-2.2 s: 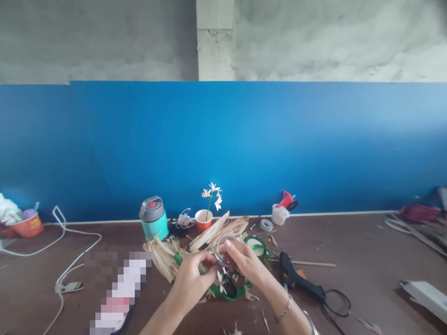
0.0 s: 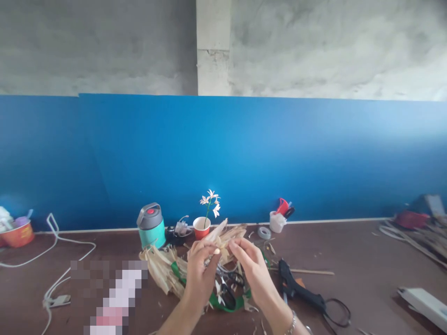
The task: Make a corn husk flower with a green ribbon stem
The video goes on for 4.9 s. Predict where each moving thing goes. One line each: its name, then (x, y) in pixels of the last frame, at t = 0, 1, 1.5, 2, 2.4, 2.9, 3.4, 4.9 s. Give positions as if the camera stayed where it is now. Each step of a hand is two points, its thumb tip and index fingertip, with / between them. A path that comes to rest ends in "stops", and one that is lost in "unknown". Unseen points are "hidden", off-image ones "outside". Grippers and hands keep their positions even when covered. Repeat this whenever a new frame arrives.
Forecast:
small corn husk flower: (218, 248) (229, 257) (229, 256) (222, 250) (222, 249) (222, 246) (225, 245) (216, 246)
left hand: (219, 251)/(221, 256) (228, 264)/(235, 272) (223, 257)/(227, 265) (219, 253)/(221, 258) (219, 253)/(222, 257) (220, 252)/(221, 257) (224, 256)/(226, 259) (219, 247)/(220, 254)
right hand: (231, 242)/(229, 251) (232, 257)/(237, 266) (237, 242)/(233, 252) (223, 259)/(230, 264) (227, 251)/(233, 258) (228, 249)/(232, 252) (234, 252)/(229, 254) (217, 265)/(221, 269)

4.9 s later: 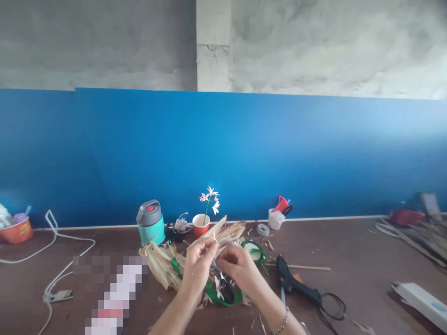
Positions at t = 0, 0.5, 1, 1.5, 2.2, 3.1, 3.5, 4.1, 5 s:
small corn husk flower: (215, 242) (219, 239) (215, 247) (209, 260) (202, 259) (205, 259) (203, 255) (194, 255) (208, 265)
black-handled scissors: (224, 283) (224, 283) (224, 283) (224, 283) (224, 283) (223, 275) (222, 270) (223, 270) (220, 265)
left hand: (219, 243)/(219, 250) (221, 245)/(220, 249) (214, 249)/(215, 257) (205, 258)/(205, 264) (199, 258)/(199, 265) (201, 261)/(202, 263) (199, 258)/(199, 261) (191, 252)/(190, 255) (200, 260)/(200, 264)
right hand: (216, 261)/(220, 265) (218, 257)/(223, 262) (234, 261)/(230, 266) (216, 278)/(212, 279) (222, 248)/(222, 258) (228, 277)/(224, 268) (232, 280)/(226, 266) (227, 281)/(222, 271) (216, 280)/(215, 273)

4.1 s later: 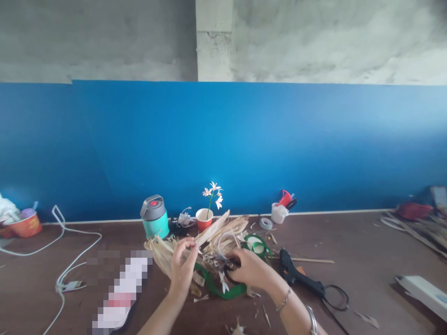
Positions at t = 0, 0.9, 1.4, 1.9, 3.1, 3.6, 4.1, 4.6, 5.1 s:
small corn husk flower: (198, 248) (212, 258) (212, 259) (210, 254) (213, 257) (216, 252) (210, 252) (211, 255) (211, 255)
black-handled scissors: (228, 263) (225, 259) (225, 261) (229, 251) (232, 269) stops
left hand: (195, 245)/(194, 248) (205, 253)/(205, 257) (205, 254)/(205, 257) (206, 251)/(205, 256) (215, 254)/(215, 262) (216, 256)/(214, 246) (212, 251)/(211, 248) stops
right hand: (231, 273)/(225, 263) (220, 272)/(219, 265) (220, 274)/(220, 266) (232, 260)/(232, 251) (224, 261)/(216, 262) (225, 256)/(223, 257) (259, 243)/(254, 248) (273, 273)/(264, 271) (256, 267)/(251, 265)

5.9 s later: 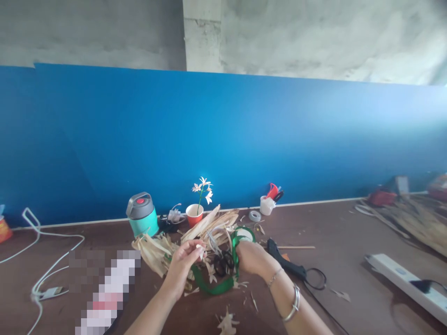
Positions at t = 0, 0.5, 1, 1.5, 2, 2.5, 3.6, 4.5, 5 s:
left hand: (203, 247)/(203, 244) (203, 247)/(204, 244) (202, 248)/(200, 241) (197, 245)/(195, 245) (196, 244)/(195, 247) (198, 246)/(196, 248) stops
right hand: (245, 261)/(241, 260) (245, 267)/(240, 261) (244, 266)/(239, 262) (254, 255)/(247, 251) (216, 262)/(210, 262) (213, 263)/(207, 261) stops

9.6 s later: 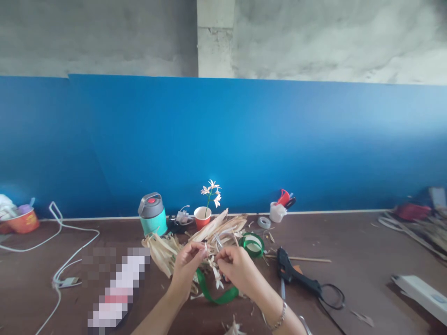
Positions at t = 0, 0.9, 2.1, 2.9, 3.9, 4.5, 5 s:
left hand: (207, 250)/(204, 251) (206, 250)/(204, 251) (206, 250)/(204, 251) (207, 251)/(205, 251) (210, 250)/(209, 262) (206, 251)/(206, 252) (208, 251)/(209, 254)
right hand: (221, 265)/(216, 266) (220, 265)/(215, 267) (219, 265)/(214, 266) (220, 264)/(215, 265) (214, 255)/(213, 256) (208, 258)/(207, 260) (208, 256)/(206, 260)

